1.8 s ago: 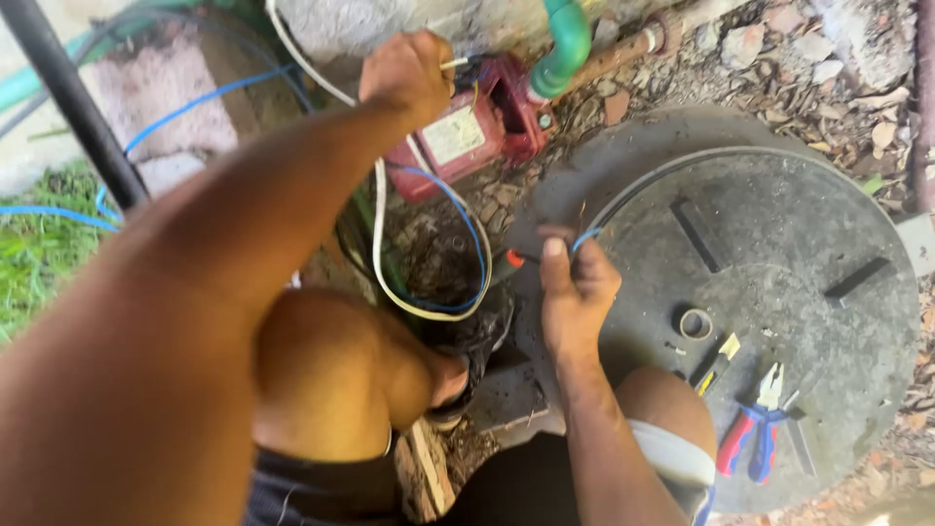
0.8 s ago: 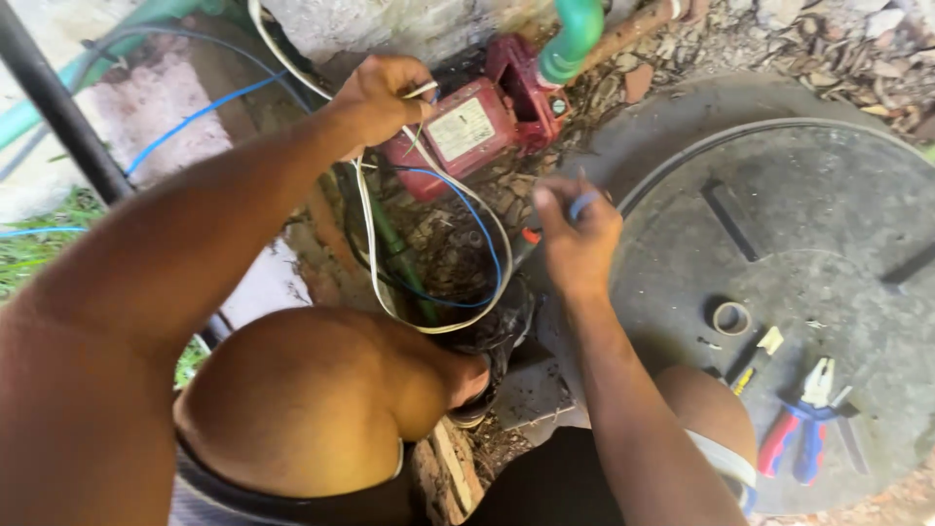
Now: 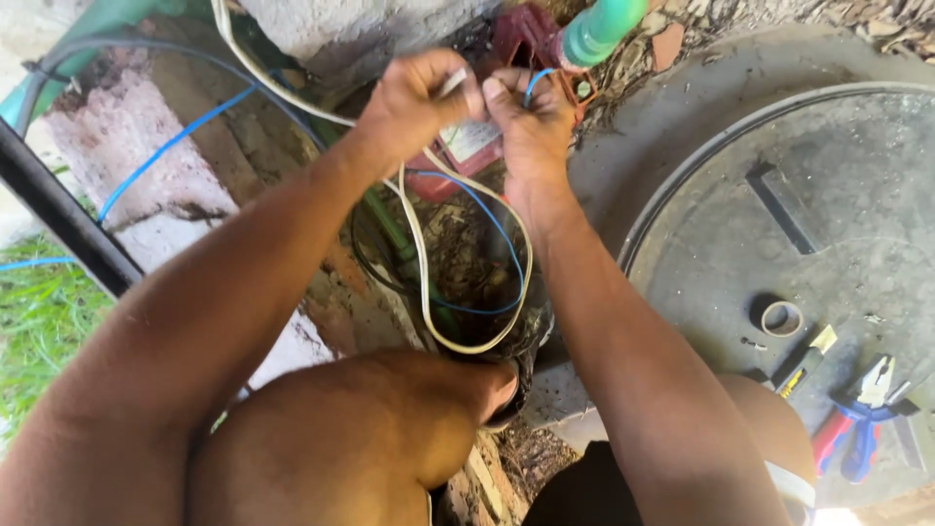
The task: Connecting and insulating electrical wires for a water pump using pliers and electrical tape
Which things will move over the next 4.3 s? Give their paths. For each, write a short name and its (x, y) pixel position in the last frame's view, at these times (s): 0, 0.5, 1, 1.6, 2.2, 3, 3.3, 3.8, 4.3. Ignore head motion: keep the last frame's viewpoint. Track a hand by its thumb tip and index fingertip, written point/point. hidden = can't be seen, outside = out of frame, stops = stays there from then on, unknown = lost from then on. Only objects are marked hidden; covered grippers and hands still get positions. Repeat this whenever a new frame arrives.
white electrical cable: (403, 190) (403, 192) (418, 190) (425, 181) (410, 163) (407, 171) stops
black cable with blue and brown wire ends: (530, 94) (535, 98) (527, 124) (534, 140) (553, 148) (524, 129) (496, 104) (500, 127) (501, 134)
short thin blue pump lead wire: hidden (480, 99) (469, 114) (479, 123) (499, 84) (484, 62) (482, 80) (478, 108) (474, 133)
left hand: (484, 105)/(475, 103) (467, 112)/(469, 91) (451, 82)/(447, 63) (453, 81)/(453, 70) (453, 96)/(454, 93) (457, 83)/(464, 82) (464, 95)/(463, 91) (465, 119)/(459, 92) (466, 116)/(446, 98)
right hand: (487, 89)/(494, 78) (495, 85)/(504, 80) (486, 122)/(500, 101) (500, 133)/(507, 124) (525, 149)/(553, 152) (502, 135)/(514, 127) (469, 111)/(493, 97) (508, 91)/(512, 87) (500, 96)/(503, 104)

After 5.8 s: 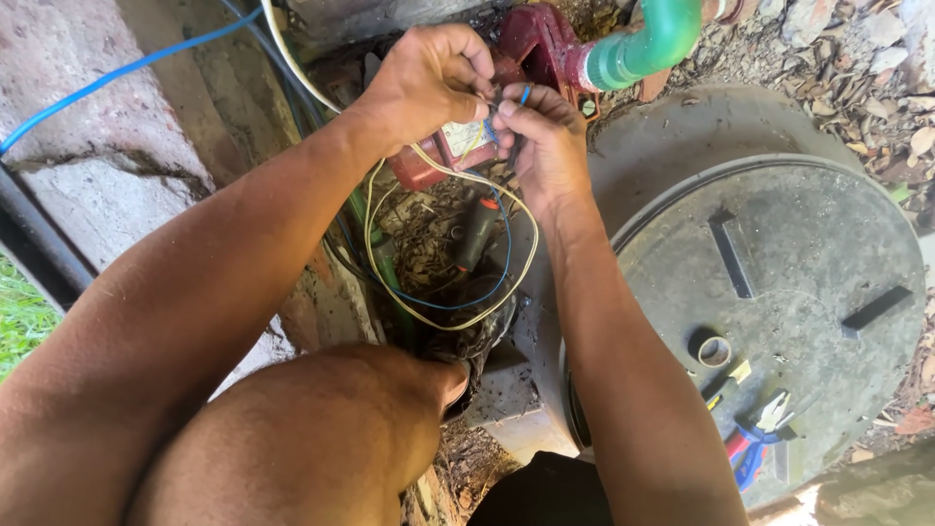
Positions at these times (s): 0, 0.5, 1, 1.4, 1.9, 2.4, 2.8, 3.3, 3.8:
black cable with blue and brown wire ends: (520, 111) (529, 109) (510, 138) (525, 191) (523, 161) (453, 158) (498, 171) (499, 165) (501, 159)
left hand: (491, 117)/(491, 80) (496, 103)/(502, 96) (493, 106)/(498, 111) (477, 112)/(504, 92) (480, 105)/(499, 34) (475, 82)/(484, 47) (469, 114)/(498, 20) (461, 119)/outside (488, 108)/(493, 114)
right hand: (495, 109)/(504, 96) (501, 103)/(531, 97) (505, 138)/(513, 109) (497, 163)/(494, 106) (515, 116)/(492, 102) (451, 145)/(436, 147) (493, 122)/(498, 66) (474, 115)/(467, 65) (496, 116)/(490, 118)

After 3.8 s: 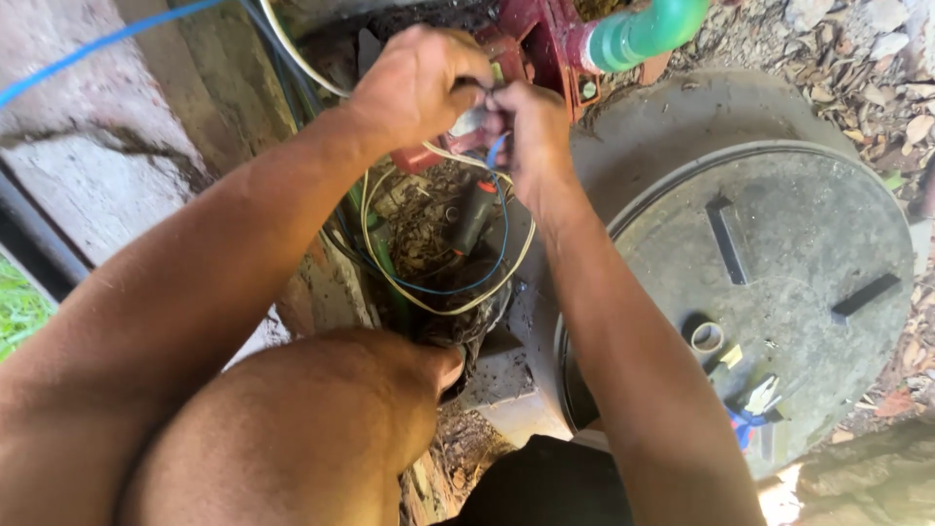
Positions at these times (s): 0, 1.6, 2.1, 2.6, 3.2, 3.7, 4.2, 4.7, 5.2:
black cable with blue and brown wire ends: (497, 149) hidden (566, 159) (532, 108) (571, 163) (609, 217) (635, 235) (640, 233) (678, 234)
right hand: (492, 105)/(486, 107) (512, 125)/(522, 108) (562, 153)/(595, 114) (505, 106)/(545, 85) (555, 158)/(599, 110) (614, 224)/(644, 195) (633, 234)/(649, 241) (637, 230)/(649, 226) (667, 235)/(678, 234)

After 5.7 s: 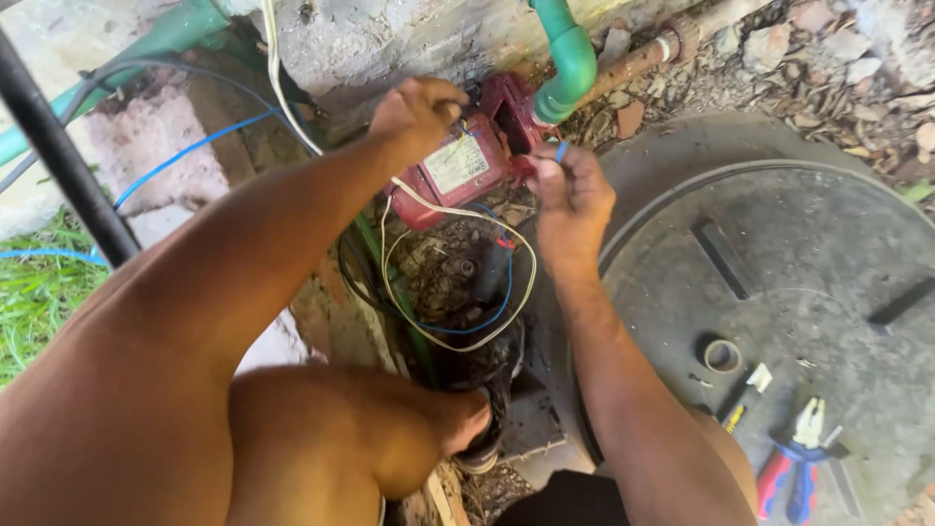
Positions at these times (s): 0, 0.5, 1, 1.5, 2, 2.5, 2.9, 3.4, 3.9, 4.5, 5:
black cable with blue and brown wire ends: (558, 158) (485, 124) (483, 123) (485, 124) (468, 138) (482, 161) (473, 146) (486, 158) (479, 142) (480, 160) (486, 148)
short thin blue pump lead wire: (462, 129) (449, 154) (444, 155) (446, 156) (431, 152) (435, 162) (437, 162) hidden hidden hidden hidden
left hand: (456, 103)/(467, 104) (460, 135)/(463, 132) (458, 135)/(457, 133) (458, 130)/(462, 134) (455, 133)/(459, 136) (459, 133)/(464, 141) (453, 143)/(460, 147) (454, 127)/(458, 135) (447, 138)/(460, 144) (457, 140)/(465, 141) (457, 139)/(457, 142)
right hand: (548, 161)/(544, 153) (474, 128)/(470, 128) (466, 128)/(465, 135) (468, 129)/(465, 126) (463, 123)/(460, 124) (455, 137)/(454, 146) (467, 150)/(472, 156) (464, 132)/(454, 147) (464, 141)/(462, 148) (457, 144)/(456, 149) (468, 143)/(475, 156)

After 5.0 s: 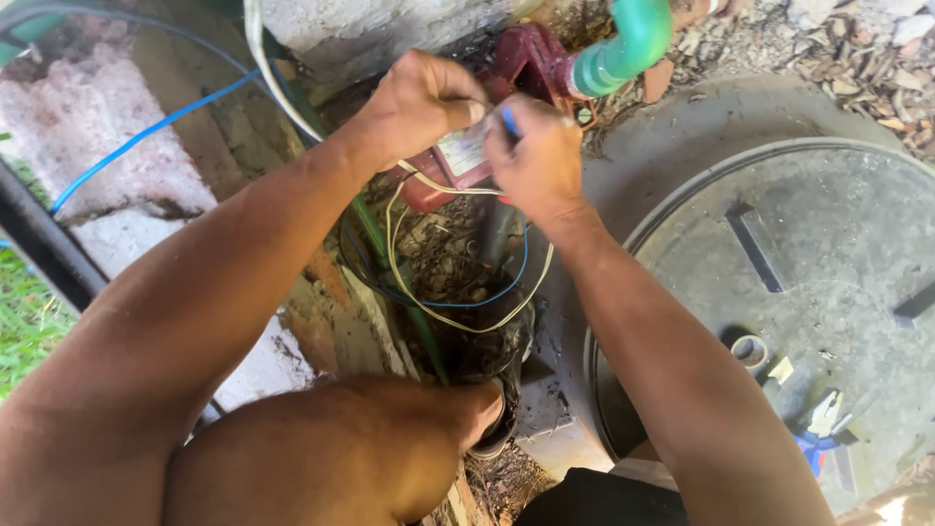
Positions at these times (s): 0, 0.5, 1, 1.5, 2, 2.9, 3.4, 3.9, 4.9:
black cable with blue and brown wire ends: (510, 126) (519, 106) (500, 123) (524, 88) (517, 107) (503, 114) (503, 155) (491, 122) (490, 119)
short thin blue pump lead wire: hidden hidden hidden hidden (469, 144) (457, 162) hidden hidden hidden
left hand: (478, 116)/(479, 120) (476, 115)/(488, 105) (440, 134)/(461, 126) (447, 86)/(472, 105) (470, 117)/(477, 108) (461, 119)/(464, 125) (456, 116)/(458, 121) (450, 135)/(453, 133) (455, 131)/(455, 134)
right hand: (489, 119)/(496, 134) (494, 122)/(489, 127) (478, 132)/(489, 150) (494, 115)/(505, 106) (486, 103)/(480, 119) (481, 120)/(479, 135) (468, 133)/(463, 142) (463, 142)/(462, 156) (465, 125)/(454, 156)

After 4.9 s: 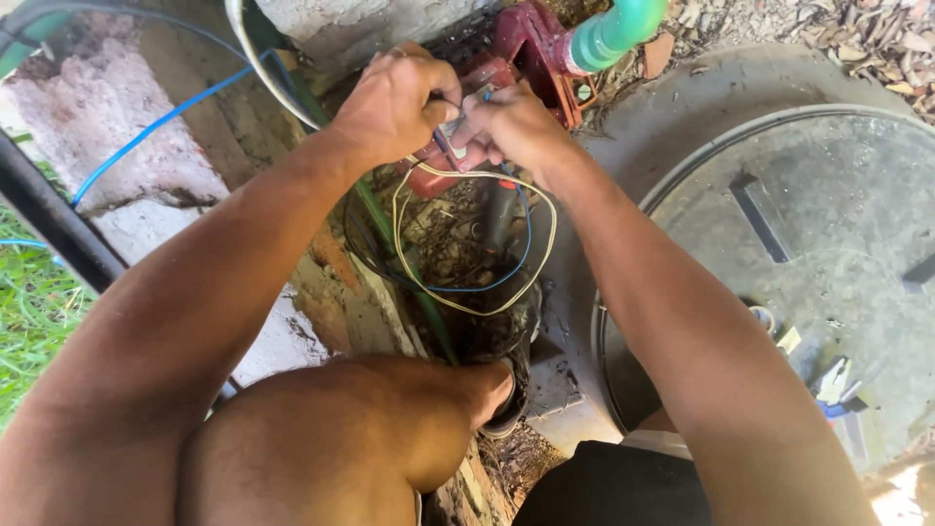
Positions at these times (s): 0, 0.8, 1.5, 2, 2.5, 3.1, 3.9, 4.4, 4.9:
black cable with blue and brown wire ends: (488, 99) (493, 109) (563, 158) hidden hidden hidden hidden hidden hidden
roll of black electrical tape: (761, 320) (761, 320) (762, 307) outside outside outside outside outside outside
right hand: (463, 105)/(454, 137) (467, 117)/(474, 122) (712, 273)/(721, 276) (783, 512)/outside outside outside outside outside outside

